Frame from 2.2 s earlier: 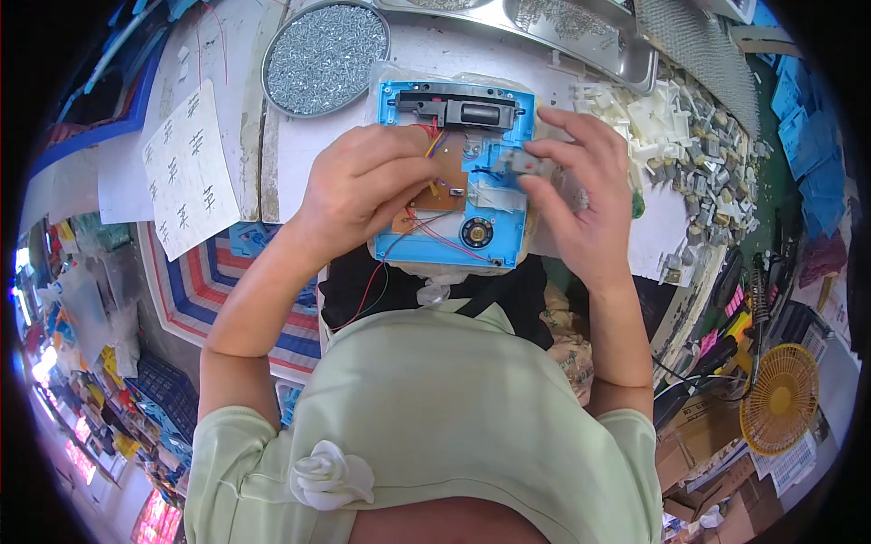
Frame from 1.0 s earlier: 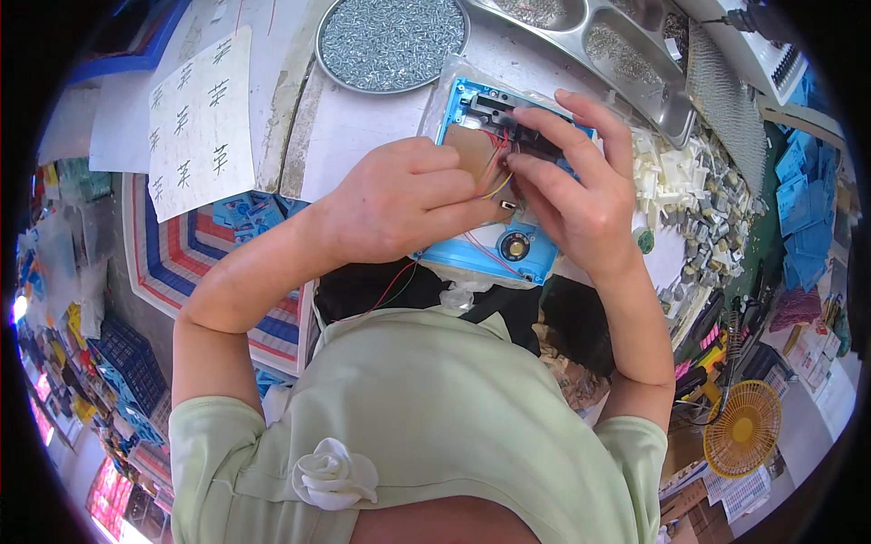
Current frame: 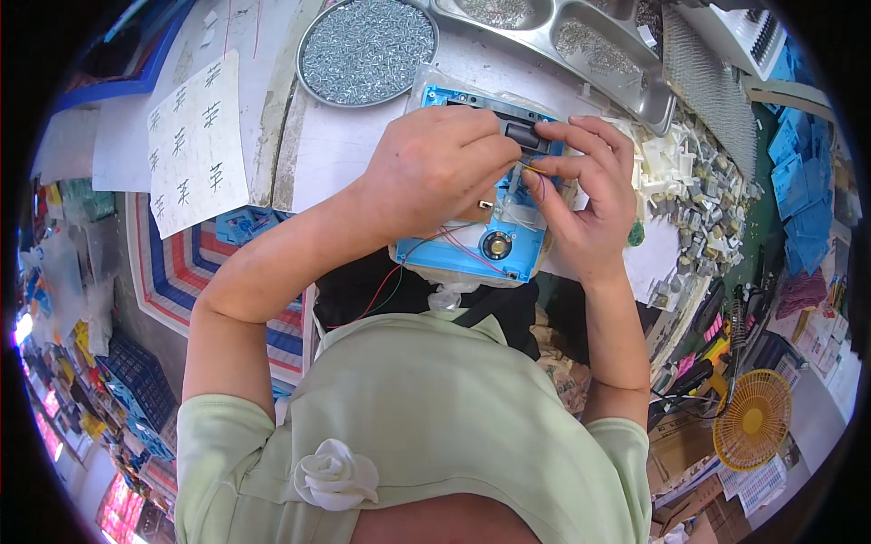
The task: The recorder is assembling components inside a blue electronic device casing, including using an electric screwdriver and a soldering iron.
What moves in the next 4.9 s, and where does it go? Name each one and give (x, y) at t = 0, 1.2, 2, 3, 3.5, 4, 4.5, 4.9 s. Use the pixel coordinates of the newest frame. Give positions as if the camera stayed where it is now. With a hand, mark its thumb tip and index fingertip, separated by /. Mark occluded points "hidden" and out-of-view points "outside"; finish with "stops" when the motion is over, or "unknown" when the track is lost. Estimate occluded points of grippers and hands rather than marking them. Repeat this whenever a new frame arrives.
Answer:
black-handled soldering iron: hidden hidden hidden (607, 296) (592, 280) (597, 286) (604, 285) (608, 277)
left hand: (498, 171)/(513, 155) (518, 171)/(530, 163) (516, 179)/(526, 173) (511, 185)/(522, 179) (509, 186)/(523, 180) (508, 183)/(523, 179) (505, 186)/(529, 179) (503, 178)/(533, 169)
right hand: (530, 177)/(540, 168) (533, 191)/(557, 178) (705, 347)/(709, 341) (595, 304)/(622, 290) (569, 277)/(597, 263) (575, 283)/(605, 269) (582, 283)/(612, 268) (587, 272)/(616, 258)

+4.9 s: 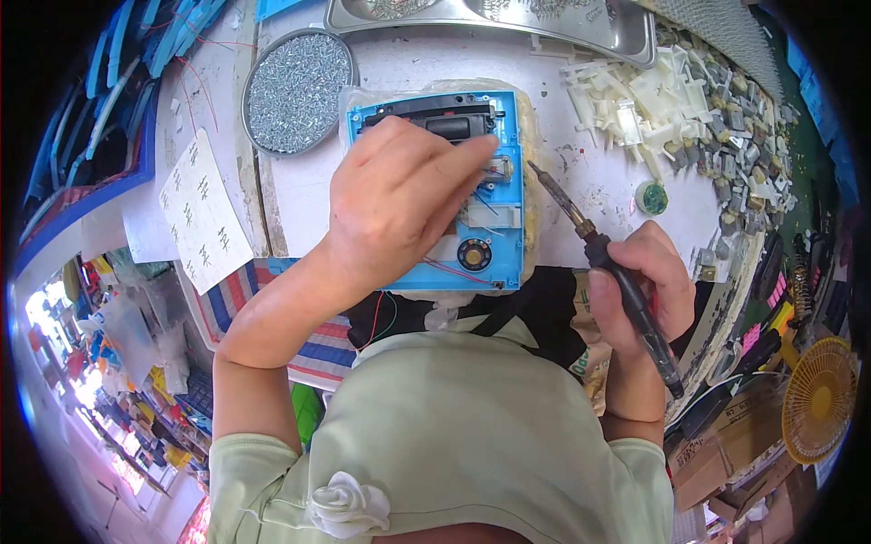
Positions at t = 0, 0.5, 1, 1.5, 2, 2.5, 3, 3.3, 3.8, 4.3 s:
black-handled soldering iron: (611, 268) (608, 257) (594, 253) (601, 261) (591, 257) (603, 260) (617, 259) (612, 256) (602, 257) (591, 255)
left hand: (462, 178)/(483, 160) (469, 175)/(489, 161) (466, 174)/(483, 162) (466, 175)/(479, 167) (469, 173)/(481, 166) (469, 184)/(489, 158) (445, 180)/(464, 161) (466, 170)/(482, 153) (471, 180)/(485, 166) (473, 182)/(482, 167)
right hand: (585, 266)/(616, 244) (582, 257)/(611, 232) (569, 254)/(595, 230) (576, 255)/(602, 235) (566, 255)/(590, 235) (579, 256)/(605, 238) (590, 257)/(623, 237) (585, 253)/(615, 233) (574, 256)/(601, 230) (564, 255)/(588, 231)

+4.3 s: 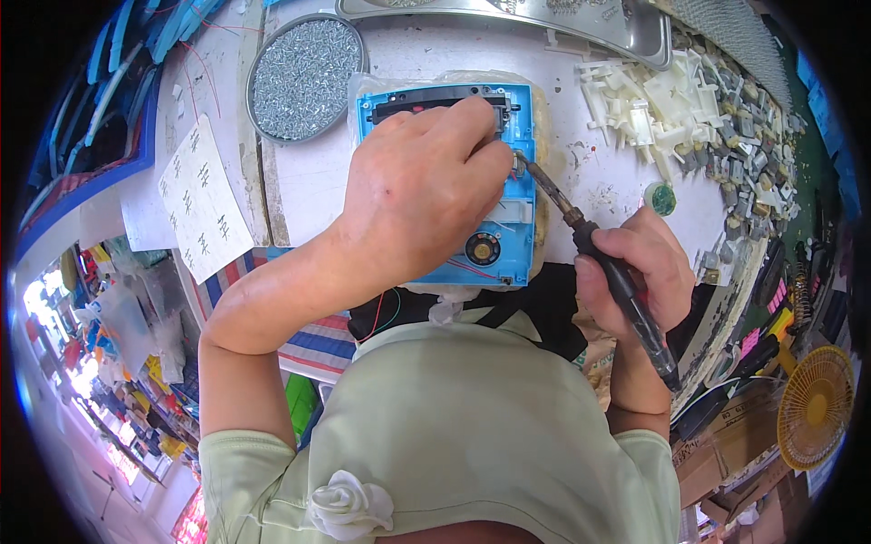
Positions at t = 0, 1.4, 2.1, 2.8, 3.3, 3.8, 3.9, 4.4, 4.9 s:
black-handled soldering iron: (602, 254) (607, 259) (614, 260) (615, 265) (614, 264) (615, 264) (615, 265) (615, 258) (628, 267)
left hand: (483, 175)/(494, 161) (489, 173)/(484, 164) (481, 172)/(493, 159) (476, 177)/(492, 160) (476, 177)/(492, 160) (478, 175)/(494, 158) (478, 175)/(494, 158) (458, 188)/(477, 174) (459, 203)/(484, 184)
right hand: (574, 253)/(600, 230) (580, 258)/(608, 238) (588, 257)/(613, 238) (586, 266)/(615, 245) (584, 265)/(613, 246) (585, 263)/(614, 244) (586, 263)/(616, 244) (589, 258)/(618, 236) (600, 262)/(634, 242)

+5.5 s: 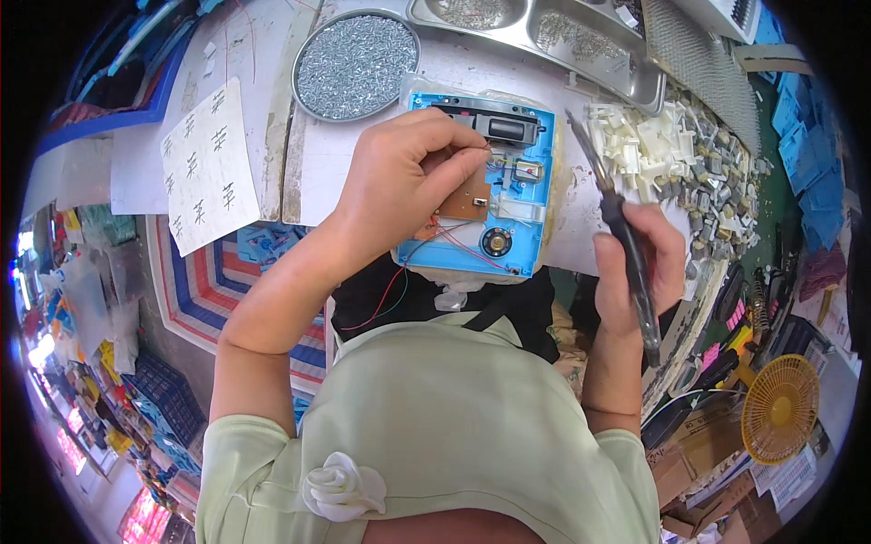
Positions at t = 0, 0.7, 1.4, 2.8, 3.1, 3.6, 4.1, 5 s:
black-handled soldering iron: (621, 227) (540, 157) (582, 227) (575, 230) (578, 229) (580, 228) (568, 220) (567, 219)
thin red wire: hidden (493, 147) (489, 142) (486, 143) (486, 142) (487, 141) (470, 148) (472, 148)
left hand: (472, 159)/(470, 155) (477, 165)/(473, 152) (476, 149)/(470, 146) (472, 144)/(463, 144) (477, 149)/(463, 151) (468, 146)/(451, 144) (473, 148)/(456, 150) (472, 146)/(453, 144)
right hand: (583, 232)/(622, 206) (514, 166)/(530, 120) (559, 230)/(588, 202) (552, 237)/(574, 213) (555, 239)/(580, 213) (559, 237)/(583, 212) (547, 221)/(565, 196) (547, 223)/(564, 196)

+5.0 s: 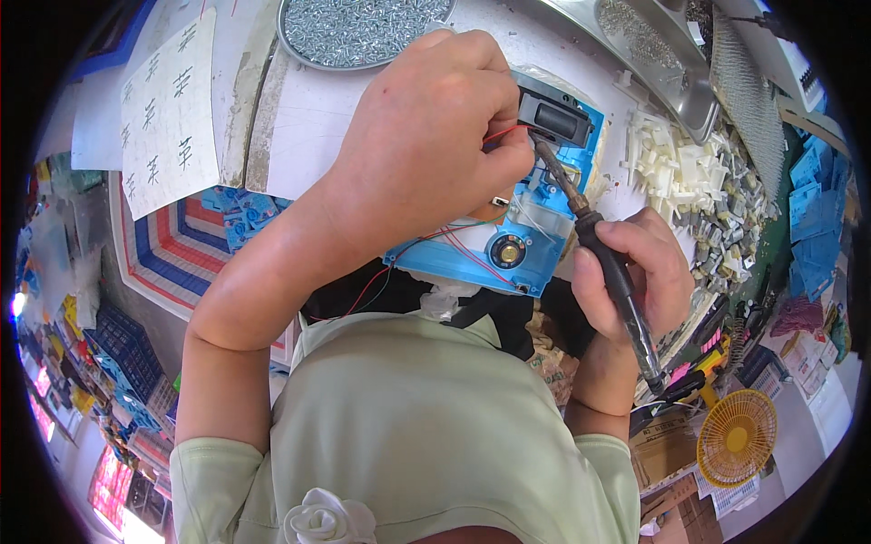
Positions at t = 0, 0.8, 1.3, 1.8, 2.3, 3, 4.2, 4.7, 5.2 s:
black-handled soldering iron: (600, 248) (602, 251) (621, 272) (645, 281) (644, 279) (646, 256) (689, 286) (607, 325) (601, 318)
left hand: (502, 130)/(481, 123) (502, 128)/(481, 125) (503, 127)/(482, 123) (502, 128)/(486, 113) (503, 225)/(511, 213) (522, 208)/(523, 194) (513, 218)/(519, 208) (499, 227)/(505, 219) (497, 229)/(505, 220)
right hand: (574, 243)/(606, 223) (576, 245)/(610, 226) (593, 268)/(633, 251) (621, 280)/(662, 267) (616, 262)/(640, 236) (603, 250)/(642, 220) (678, 311)/(696, 277) (593, 330)/(607, 306) (584, 322)/(595, 295)

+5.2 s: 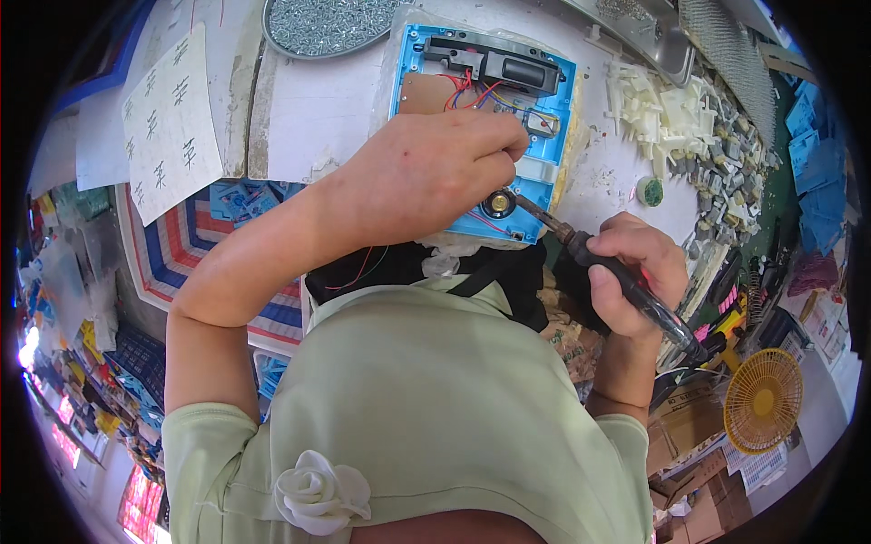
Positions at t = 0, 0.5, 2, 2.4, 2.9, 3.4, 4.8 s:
black-handled soldering iron: (603, 264) (613, 272) (604, 262) (718, 316) (739, 365) hidden hidden
left hand: (488, 187)/(494, 175) (487, 187)/(492, 177) (471, 204)/(484, 188) (451, 195)/(471, 183) (444, 184)/(465, 177) (464, 184)/(472, 169) (450, 177)/(481, 166)
right hand: (587, 270)/(594, 240) (604, 281)/(615, 253) (595, 271)/(603, 241) (727, 326)/(732, 311) (747, 349)/(746, 347) (707, 299)/(716, 289) (478, 204)/(495, 193)

